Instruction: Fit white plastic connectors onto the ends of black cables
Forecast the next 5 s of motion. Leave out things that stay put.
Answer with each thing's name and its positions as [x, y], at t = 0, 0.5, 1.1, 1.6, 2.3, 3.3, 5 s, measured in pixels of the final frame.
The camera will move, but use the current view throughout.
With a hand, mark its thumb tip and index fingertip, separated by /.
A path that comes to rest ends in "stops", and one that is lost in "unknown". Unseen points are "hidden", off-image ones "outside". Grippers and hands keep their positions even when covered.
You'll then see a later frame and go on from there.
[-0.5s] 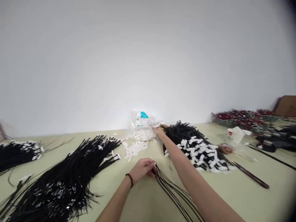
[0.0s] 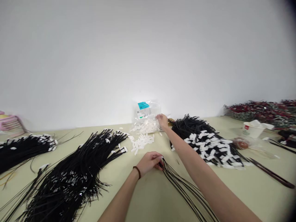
small bunch of black cables with white end: [183, 187] [184, 192] [183, 190] [184, 193] [186, 195] [193, 204] [193, 204]
clear plastic bag of white connectors: [147, 116] [152, 118] [154, 120] [153, 118] [153, 107] [158, 116] [239, 175]
left hand: [164, 157]/[163, 160] [164, 157]/[163, 160] [164, 158]/[164, 160] [164, 158]/[163, 161] [164, 158]/[163, 160] [153, 147]/[145, 136] [193, 179]/[192, 169]
right hand: [156, 115]/[157, 115] [158, 120]/[160, 118] [146, 132]/[146, 130] [149, 123]/[150, 121] [156, 99]/[155, 101] [164, 94]/[164, 98] [223, 174]/[201, 150]

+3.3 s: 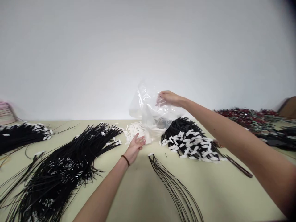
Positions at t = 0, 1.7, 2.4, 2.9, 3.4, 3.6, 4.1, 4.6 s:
clear plastic bag of white connectors: [152, 114] [208, 162] [180, 142] [175, 130] [115, 108] [122, 115] [130, 115] [137, 104]
left hand: [145, 140]/[139, 132] [175, 165]/[175, 159] [157, 149]/[157, 142] [146, 139]/[144, 136] [114, 127]/[112, 122] [117, 129]/[115, 124] [134, 135]/[127, 124] [120, 123]/[123, 119]
right hand: [159, 94]/[159, 98] [198, 162]/[185, 144] unknown

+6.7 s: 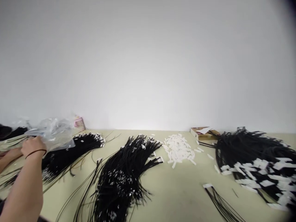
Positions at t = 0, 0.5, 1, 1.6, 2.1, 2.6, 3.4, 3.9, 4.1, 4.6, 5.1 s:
small bunch of black cables with white end: [222, 207] [222, 207] outside outside outside outside outside outside outside outside outside
small white plastic connector: hidden hidden hidden hidden hidden [228, 187] [233, 194] [240, 192] [238, 190] [237, 191] [238, 186]

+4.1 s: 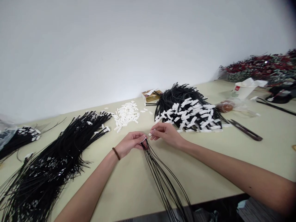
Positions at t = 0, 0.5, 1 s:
right hand: [150, 132]/[151, 133] [149, 137]/[150, 137] [153, 139]/[149, 139]

